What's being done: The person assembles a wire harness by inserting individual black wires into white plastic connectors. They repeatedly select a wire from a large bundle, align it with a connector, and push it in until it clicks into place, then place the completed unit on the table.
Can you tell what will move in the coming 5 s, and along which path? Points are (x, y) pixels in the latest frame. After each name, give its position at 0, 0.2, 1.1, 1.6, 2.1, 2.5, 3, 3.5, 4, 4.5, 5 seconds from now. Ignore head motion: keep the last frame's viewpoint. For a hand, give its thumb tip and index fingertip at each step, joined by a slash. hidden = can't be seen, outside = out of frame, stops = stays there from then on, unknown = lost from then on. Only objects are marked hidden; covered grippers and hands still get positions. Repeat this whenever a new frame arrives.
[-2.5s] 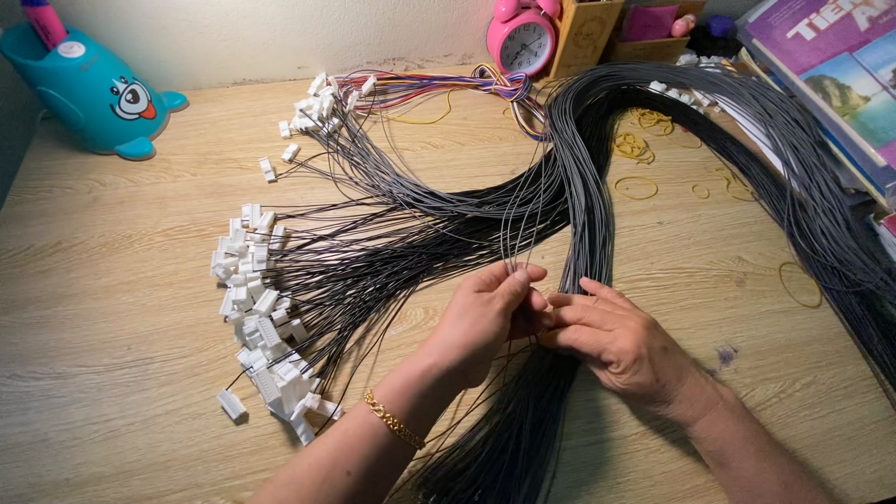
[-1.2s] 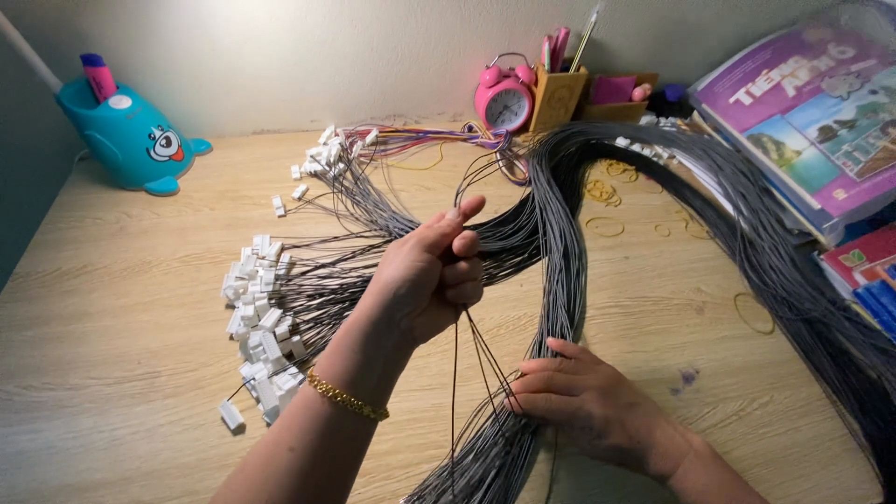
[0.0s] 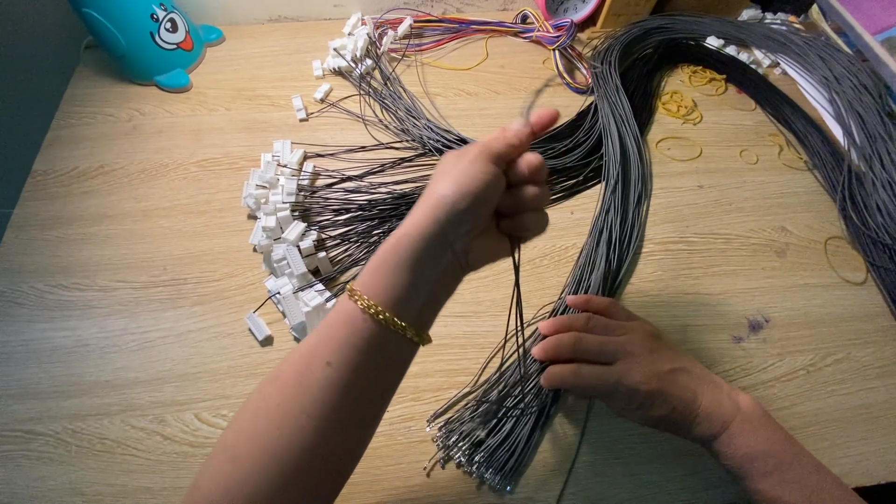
small bunch of dark gray wires: (517, 210) (503, 203) (499, 198) (514, 218) (495, 213) (515, 228) (537, 271) (520, 290) (524, 290) (532, 268) (548, 287)
left hand: (533, 131)/(554, 124) (517, 130)/(532, 125) (497, 119)/(517, 113) (513, 153)/(526, 144) (511, 162)/(515, 162) (538, 172)/(543, 175) (454, 258)/(506, 285) (456, 327)/(464, 318) (464, 339)/(457, 323) (460, 350)/(452, 348) (447, 346)/(440, 339)
right hand: (567, 375)/(546, 383) (572, 391)/(546, 367) (537, 410)/(524, 371) (547, 405)/(544, 334) (570, 407)/(492, 364) (529, 325)/(493, 323) (551, 258)/(535, 253) (528, 281)/(522, 274) (526, 288)/(519, 279) (533, 275)/(538, 275) (552, 297)/(566, 305)

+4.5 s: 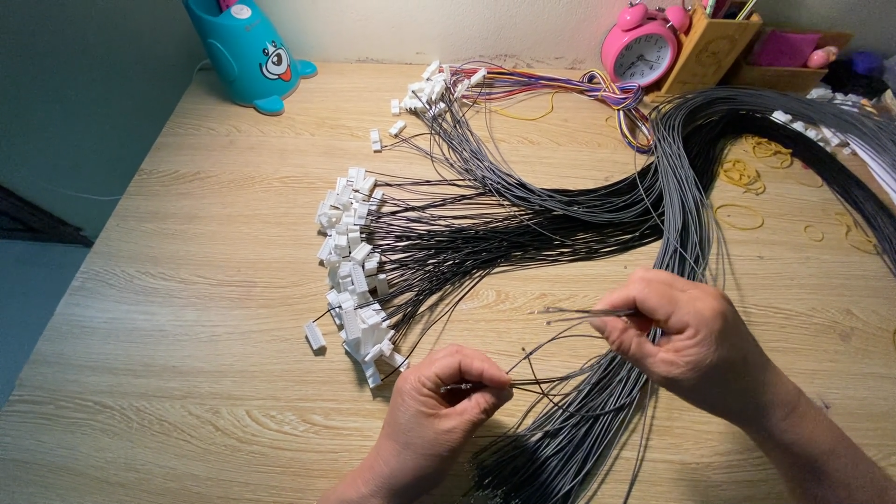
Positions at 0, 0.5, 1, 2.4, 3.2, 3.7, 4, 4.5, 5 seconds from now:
small bunch of dark gray wires: (594, 321) (604, 340) (583, 346) (439, 109) (394, 139) (424, 148) (474, 139) (432, 177) (420, 181)
left hand: (511, 392)/(505, 388) (494, 385)/(488, 376) (523, 387)/(520, 367) (372, 148)/(378, 145) (376, 141)/(385, 126) (379, 171)/(380, 160) (387, 235)/(384, 229) (390, 223)/(388, 224) (302, 116)/(330, 82)
right hand: (595, 328)/(599, 328) (608, 351)/(622, 361) (578, 357)/(583, 357) (437, 113)/(439, 102) (394, 132)/(385, 126) (421, 127)/(422, 152) (466, 127)/(457, 140) (426, 175)/(430, 196) (409, 186)/(439, 206)

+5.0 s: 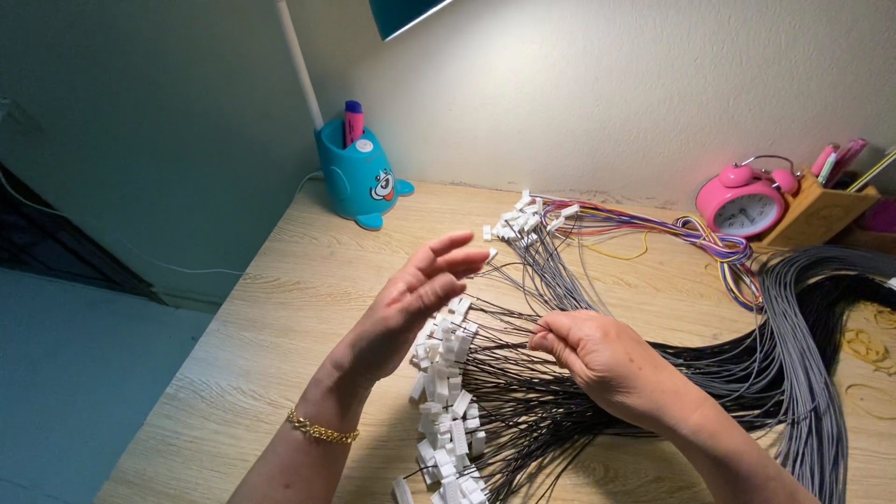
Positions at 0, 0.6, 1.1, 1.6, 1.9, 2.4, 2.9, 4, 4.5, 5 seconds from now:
small bunch of dark gray wires: (540, 332) (529, 264) (520, 270) (530, 268) (532, 263) (529, 270) (525, 276) (531, 263) stops
white connector on black wire: hidden hidden hidden hidden hidden hidden (460, 301) (490, 238) (502, 241) (513, 243)
left hand: (457, 283)/(471, 237) (439, 256)/(447, 241) (465, 299)/(466, 290) (465, 291)/(463, 291) (466, 259)/(459, 250) (457, 309)/(456, 298) (465, 325)/(455, 321) (492, 269)/(488, 259) (510, 262)/(507, 261) (507, 262)/(508, 264)
right hand: (531, 338)/(559, 360) (527, 270)/(521, 282) (513, 276)/(507, 271) (524, 272)/(521, 263) (527, 268)/(523, 265) (525, 273)/(523, 270) (520, 282)/(520, 282) (526, 270)/(525, 272) stops

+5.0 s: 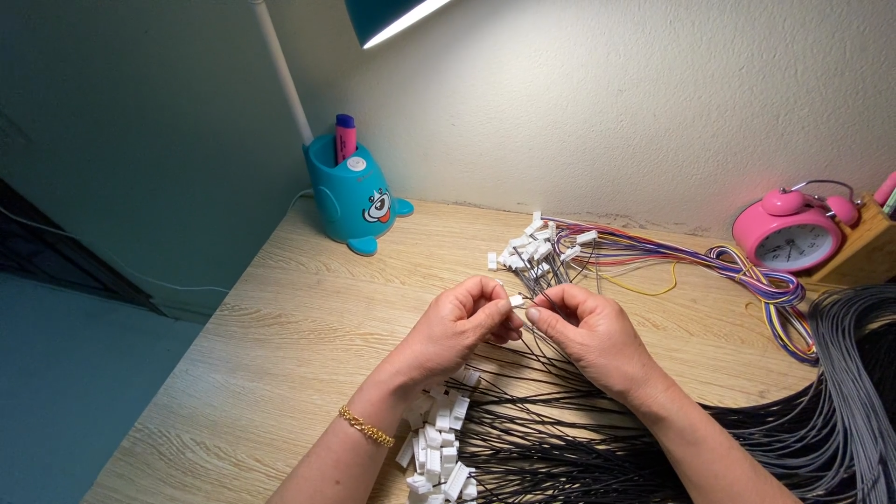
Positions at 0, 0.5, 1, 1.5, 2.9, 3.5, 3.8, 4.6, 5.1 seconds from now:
small bunch of dark gray wires: (536, 308) (537, 305) (537, 306) (539, 307) (523, 310) stops
white connector on black wire: (515, 300) (503, 286) (510, 287) (517, 286) (495, 292) (482, 305) (482, 305) hidden hidden
left hand: (511, 302)/(512, 304) (496, 290)/(507, 289) (501, 295)/(511, 295) (507, 292)/(516, 294) (487, 290)/(490, 274) (463, 323)/(449, 311) (461, 322)/(450, 313) (481, 303)/(493, 286) (487, 300)/(493, 284)
right hand: (529, 313)/(529, 308) (531, 313)/(532, 313) (534, 309)/(530, 316) (533, 314)/(537, 323) (520, 314)/(513, 305) (524, 302)/(513, 292) (516, 309)/(508, 311) (514, 310)/(516, 311) (518, 322)/(517, 325)

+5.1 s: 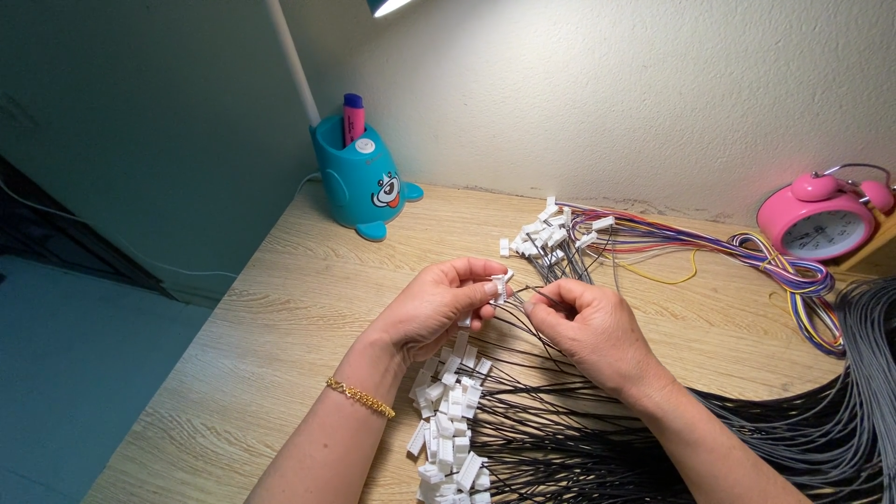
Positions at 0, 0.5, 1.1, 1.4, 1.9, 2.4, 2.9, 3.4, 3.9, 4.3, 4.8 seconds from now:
white connector on black wire: (500, 287) (503, 288) (511, 289) (514, 291) (511, 286) (523, 272) (523, 272) (523, 272) (523, 272) (523, 272) hidden
white connector on black wire: hidden hidden hidden hidden hidden hidden hidden (471, 281) (483, 287) (492, 282) (515, 272)
left hand: (500, 288)/(506, 272) (503, 292)/(509, 274) (510, 290)/(512, 276) (513, 289)/(516, 278) (514, 285)/(515, 272) (482, 275)/(497, 260) (520, 283)/(524, 277) (474, 283)/(493, 271) (483, 285)/(492, 273) (490, 282)/(499, 257) (508, 280)/(514, 259)
right hand: (532, 311)/(531, 313) (530, 313)/(535, 315) (534, 313)/(541, 318) (532, 310)/(537, 316) (538, 293)/(530, 296) (531, 301)/(521, 310) (528, 297)/(523, 305) (531, 294)/(526, 294) (520, 296)/(513, 299) (523, 296)/(520, 302) (531, 301)/(538, 310)

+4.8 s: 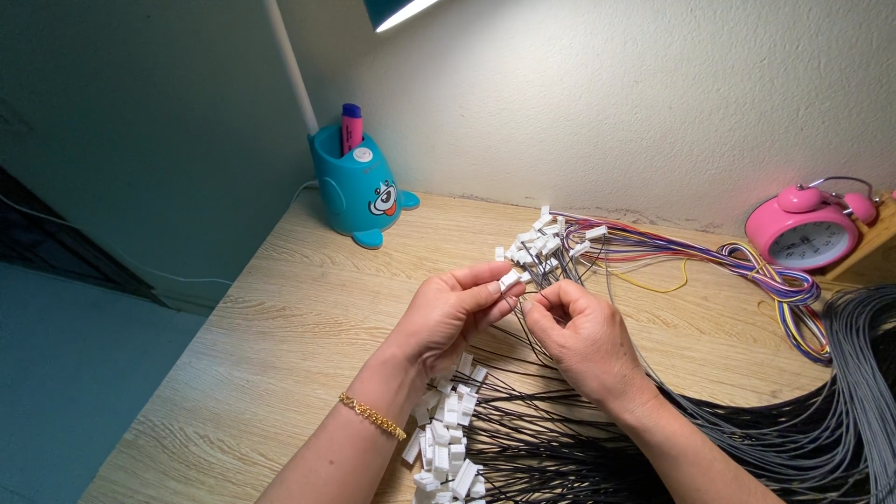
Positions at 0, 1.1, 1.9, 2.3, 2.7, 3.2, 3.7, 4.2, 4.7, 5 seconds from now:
small bunch of dark gray wires: (529, 302) (534, 305) (537, 303) (533, 303) (525, 297) (520, 318) (519, 321) (523, 304) (527, 307) (536, 298)
white connector on black wire: (510, 280) (518, 279) (525, 283) (525, 283) (510, 279) (484, 311) (484, 311) hidden hidden hidden
white connector on black wire: hidden hidden hidden hidden hidden (455, 354) (458, 353) (479, 287) (503, 281) (504, 280)
left hand: (503, 288)/(509, 267) (513, 290)/(510, 279) (521, 295)/(517, 284) (522, 294)/(518, 283) (503, 286)/(498, 273) (474, 342)/(472, 319) (460, 370)/(459, 351) (500, 306)/(497, 296) (503, 286)/(495, 288) (502, 286)/(512, 281)
right hand: (526, 309)/(532, 318) (538, 306)/(545, 318) (534, 305)/(539, 314) (532, 305)/(533, 313) (521, 303)/(509, 293) (530, 322)/(512, 307) (522, 323)/(518, 320) (526, 305)/(518, 301) (527, 310)/(520, 309) (540, 298)/(538, 293)

